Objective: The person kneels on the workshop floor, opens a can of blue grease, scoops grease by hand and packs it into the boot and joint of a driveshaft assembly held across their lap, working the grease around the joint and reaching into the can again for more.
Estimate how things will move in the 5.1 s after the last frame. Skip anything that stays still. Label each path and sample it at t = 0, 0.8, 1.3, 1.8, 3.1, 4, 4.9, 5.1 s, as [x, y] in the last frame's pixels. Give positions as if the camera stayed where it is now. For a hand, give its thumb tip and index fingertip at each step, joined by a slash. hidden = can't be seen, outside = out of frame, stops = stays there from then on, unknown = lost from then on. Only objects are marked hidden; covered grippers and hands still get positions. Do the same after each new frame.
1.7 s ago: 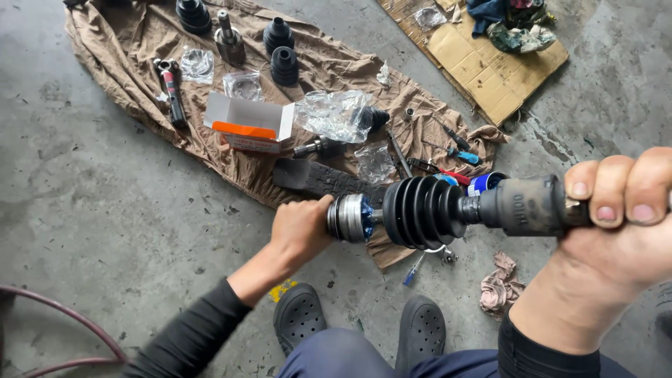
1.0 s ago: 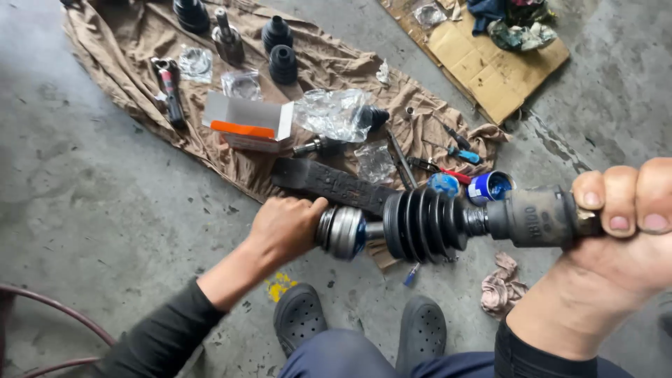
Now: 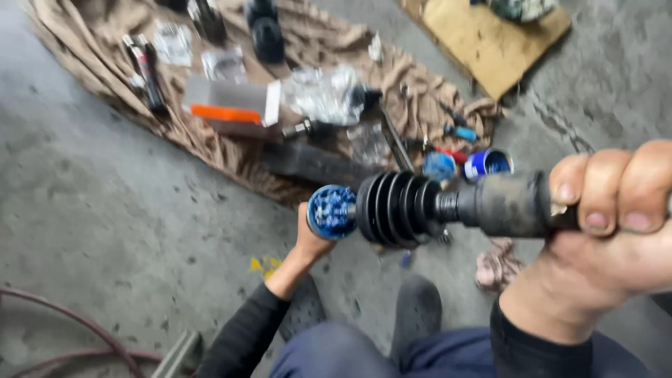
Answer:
driveshaft with black boot and CV joint: [509, 205] [470, 174] [454, 172] [450, 189] [434, 164] [489, 152] [442, 166] [499, 161]
left hand: [350, 220]/[348, 202] [379, 190]/[375, 169] [377, 188]/[371, 182] [378, 183]/[371, 165] [375, 169]/[369, 154] [374, 172]/[367, 156] [367, 176]/[360, 159] [372, 177]/[367, 161]
right hand: outside/[626, 232] [579, 98]/[594, 72] [530, 113]/[579, 83] [538, 117]/[574, 81] [510, 114]/[565, 61] [525, 112]/[582, 72] [544, 108]/[614, 59] [518, 132]/[576, 93]

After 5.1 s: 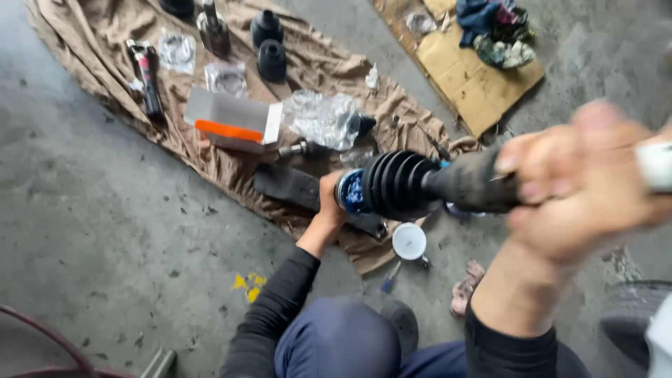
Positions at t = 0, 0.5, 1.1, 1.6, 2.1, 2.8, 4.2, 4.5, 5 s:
driveshaft with black boot and CV joint: [478, 182] [402, 180] [404, 169] [367, 147] [369, 123] [371, 124] [363, 120] stops
left hand: [363, 195]/[359, 179] [346, 219]/[341, 194] [418, 196]/[405, 151] [397, 154]/[377, 122] [394, 126]/[376, 104] [397, 133]/[379, 104] [389, 128]/[370, 97] stops
right hand: [488, 154]/[534, 123] [451, 120]/[487, 81] [409, 118]/[430, 88] [409, 172]/[432, 127] [338, 234]/[343, 198] [348, 226]/[355, 196] [393, 189]/[350, 184] [405, 190]/[364, 177] [371, 221]/[366, 189]

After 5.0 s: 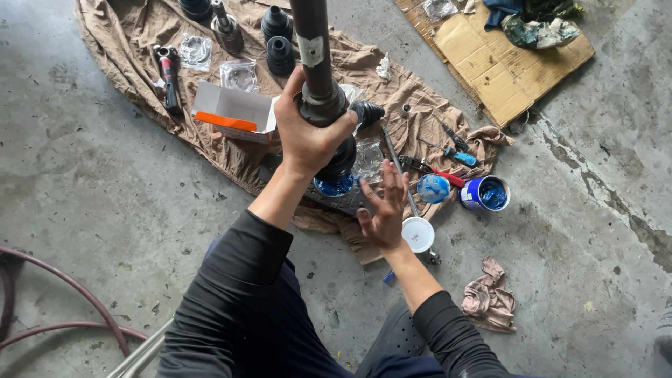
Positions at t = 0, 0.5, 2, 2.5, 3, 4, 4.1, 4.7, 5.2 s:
driveshaft with black boot and CV joint: [322, 107] [319, 103] [318, 106] [320, 105] [319, 107] [309, 103] [312, 105] [318, 105] [319, 99]
left hand: [352, 112]/[331, 81] [348, 109]/[324, 78] [347, 111]/[325, 81] [348, 112]/[327, 83] [351, 115]/[330, 80] [344, 112]/[319, 82] [347, 112]/[320, 82] [353, 113]/[328, 75] [345, 125]/[334, 77]
right hand: [359, 210]/[359, 176] [347, 215]/[365, 163] [359, 215]/[349, 185] [351, 215]/[346, 188] [357, 204]/[376, 164] [485, 219]/[496, 193] [486, 219]/[495, 194] [506, 217]/[507, 192] [399, 202]/[392, 171]

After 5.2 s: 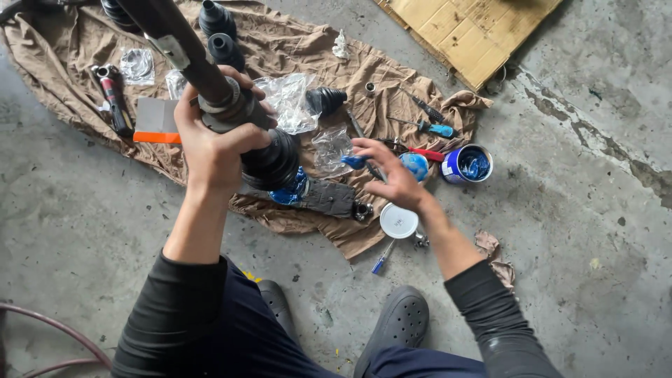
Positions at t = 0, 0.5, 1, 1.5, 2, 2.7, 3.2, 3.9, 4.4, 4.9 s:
driveshaft with black boot and CV joint: [229, 107] [242, 118] [250, 112] [244, 117] [272, 121] [293, 124] [267, 123] [257, 125] stops
left hand: [264, 130]/[242, 80] [242, 89]/[236, 76] [255, 79]/[256, 76] [244, 75]/[251, 86] [262, 88]/[279, 96] [293, 96]/[305, 101] [243, 102]/[267, 95] [236, 91]/[262, 88] [233, 87]/[259, 88] [233, 86]/[258, 87]
right hand: [368, 190]/[355, 160] [333, 195]/[330, 153] [307, 214]/[330, 145] [306, 219]/[328, 154] [293, 221]/[324, 163] [290, 219]/[329, 159] [295, 213]/[329, 151] [282, 232]/[305, 171] [306, 206]/[315, 168] [316, 202]/[313, 179]

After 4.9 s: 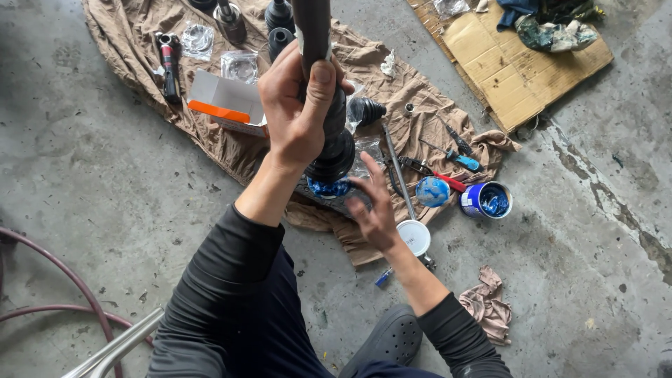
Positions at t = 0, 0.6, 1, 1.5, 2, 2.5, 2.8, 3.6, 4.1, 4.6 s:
right hand: [345, 202]/[345, 180] [361, 213]/[348, 182] [351, 203]/[343, 178] [372, 199]/[358, 165] [351, 205]/[356, 164] [337, 229]/[352, 178] [354, 222]/[364, 177] [335, 232]/[342, 194] [330, 223]/[349, 187] [352, 212]/[362, 184]

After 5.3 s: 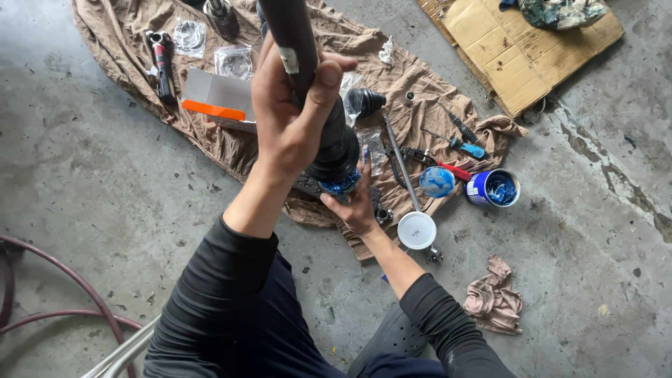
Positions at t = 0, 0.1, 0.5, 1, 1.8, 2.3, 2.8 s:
driveshaft with black boot and CV joint: [323, 113] [320, 114] [306, 111] [305, 115] [294, 117] [293, 114] [294, 127]
left hand: [335, 73]/[331, 60] [328, 73]/[324, 61] [306, 53]/[290, 60] [296, 52]/[282, 57] [286, 53]/[272, 54] [282, 55]/[268, 58] [255, 84]/[271, 72]
right hand: [324, 196]/[367, 147] [325, 195]/[368, 144] [332, 195]/[364, 141] [340, 202]/[354, 159] [334, 205]/[357, 162] [332, 198]/[372, 147] [327, 190]/[369, 132]

